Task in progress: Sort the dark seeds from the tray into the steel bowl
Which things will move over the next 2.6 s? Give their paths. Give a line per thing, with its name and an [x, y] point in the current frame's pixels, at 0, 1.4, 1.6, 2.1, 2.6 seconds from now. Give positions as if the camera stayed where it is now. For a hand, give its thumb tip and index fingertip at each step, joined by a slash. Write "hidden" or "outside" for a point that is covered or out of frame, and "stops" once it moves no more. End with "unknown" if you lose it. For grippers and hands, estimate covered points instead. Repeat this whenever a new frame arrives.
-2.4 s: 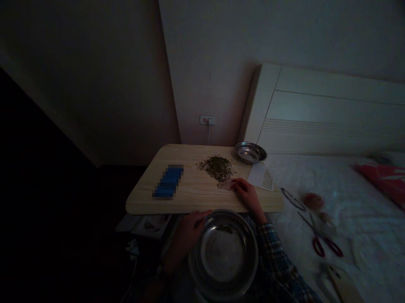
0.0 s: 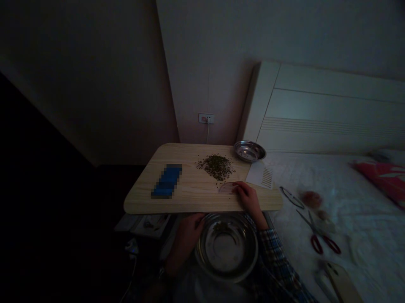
large steel bowl: [227, 246] [228, 247] [228, 250] [222, 236] [219, 194]
clear plastic protractor: [227, 188] [238, 192] [235, 193] [238, 187] [238, 169]
left hand: [205, 220]/[209, 216] [206, 220]/[210, 216] [206, 221]/[212, 217] [198, 208]/[204, 203] [198, 174]/[202, 171]
right hand: [239, 188]/[233, 185] [249, 196]/[244, 192] [246, 196]/[241, 192] [248, 194]/[246, 190] [246, 176]/[240, 175]

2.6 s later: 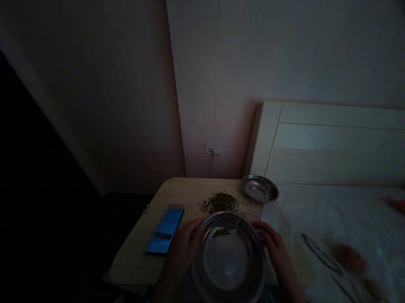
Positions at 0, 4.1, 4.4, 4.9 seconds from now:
large steel bowl: [228, 258] hidden outside outside
clear plastic protractor: [250, 219] [232, 253] [236, 252] [245, 239]
right hand: [260, 230]/[253, 226] [243, 258]/[236, 260] [246, 258]/[242, 260] [254, 247]/[251, 246]

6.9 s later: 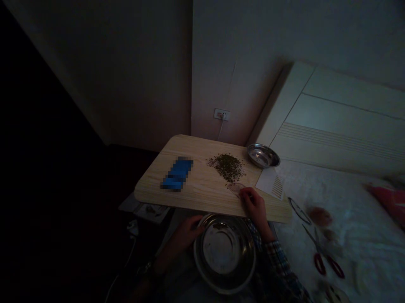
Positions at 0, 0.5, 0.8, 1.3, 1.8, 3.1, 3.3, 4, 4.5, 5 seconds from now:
clear plastic protractor: [237, 189] [236, 190] [236, 190] [239, 191] [236, 192] [232, 195] [232, 195] [230, 203] [237, 193] [239, 188]
right hand: [246, 194]/[241, 193] [246, 196]/[243, 194] [245, 196]/[245, 190] [248, 197]/[247, 192] [247, 197]/[245, 192] [243, 198]/[242, 194] [243, 199]/[241, 191] [241, 202]/[235, 196] [247, 197]/[244, 191] [248, 193]/[246, 188]

